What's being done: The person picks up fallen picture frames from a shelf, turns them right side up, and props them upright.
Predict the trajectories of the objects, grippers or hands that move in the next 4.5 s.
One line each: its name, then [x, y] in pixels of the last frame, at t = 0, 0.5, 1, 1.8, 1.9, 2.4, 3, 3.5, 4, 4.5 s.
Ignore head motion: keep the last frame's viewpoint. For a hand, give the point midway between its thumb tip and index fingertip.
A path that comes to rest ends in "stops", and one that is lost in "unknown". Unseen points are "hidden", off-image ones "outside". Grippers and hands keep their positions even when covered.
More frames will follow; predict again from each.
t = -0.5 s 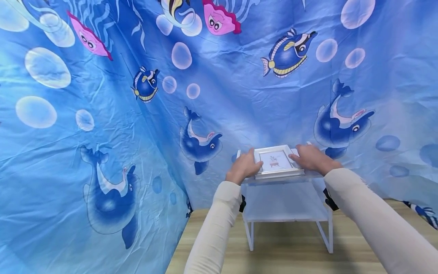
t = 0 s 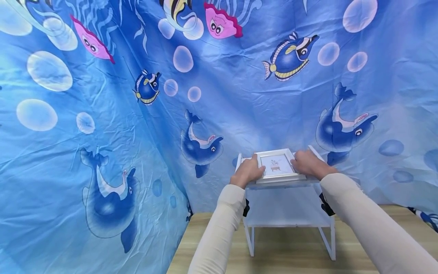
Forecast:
white picture frame: [276, 164] [276, 165] [276, 164] [276, 164] [275, 163] [276, 160] [276, 157] [275, 155] [274, 153] [274, 152]
left hand: [257, 159] [256, 160] [257, 164] [254, 158] [254, 158] [254, 154] [254, 153] stops
right hand: [291, 163] [291, 163] [291, 162] [292, 159] [291, 157] [290, 153] [290, 151] [290, 148] stops

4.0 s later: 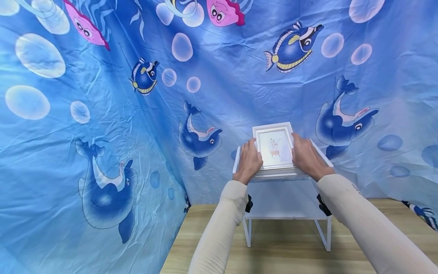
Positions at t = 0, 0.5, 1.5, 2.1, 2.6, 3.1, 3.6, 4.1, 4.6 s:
white picture frame: [274, 148] [274, 146] [275, 145] [275, 144] [274, 142] [274, 141] [274, 140] stops
left hand: [254, 145] [253, 143] [254, 143] [254, 142] [254, 141] [253, 139] stops
right hand: [292, 141] [292, 140] [292, 138] [292, 138] [292, 136] [292, 135] [294, 134] [296, 131] [296, 131]

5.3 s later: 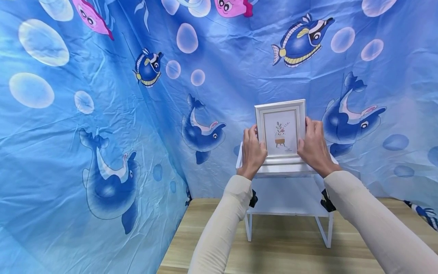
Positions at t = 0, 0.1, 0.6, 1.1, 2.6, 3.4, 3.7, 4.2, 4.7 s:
left hand: [257, 132] [257, 132] [257, 132] [258, 133] [257, 132] [258, 133] [257, 133] [256, 149] [260, 147]
right hand: [302, 127] [303, 127] [304, 128] [304, 128] [283, 108] [254, 111] stops

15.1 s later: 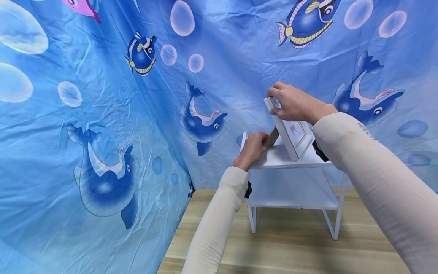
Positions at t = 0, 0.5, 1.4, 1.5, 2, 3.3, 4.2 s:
left hand: [267, 141] [267, 138] [264, 95] [268, 91] [279, 92] stops
right hand: [266, 105] [267, 105] [272, 98] [281, 95] [315, 108] [307, 127] [309, 132]

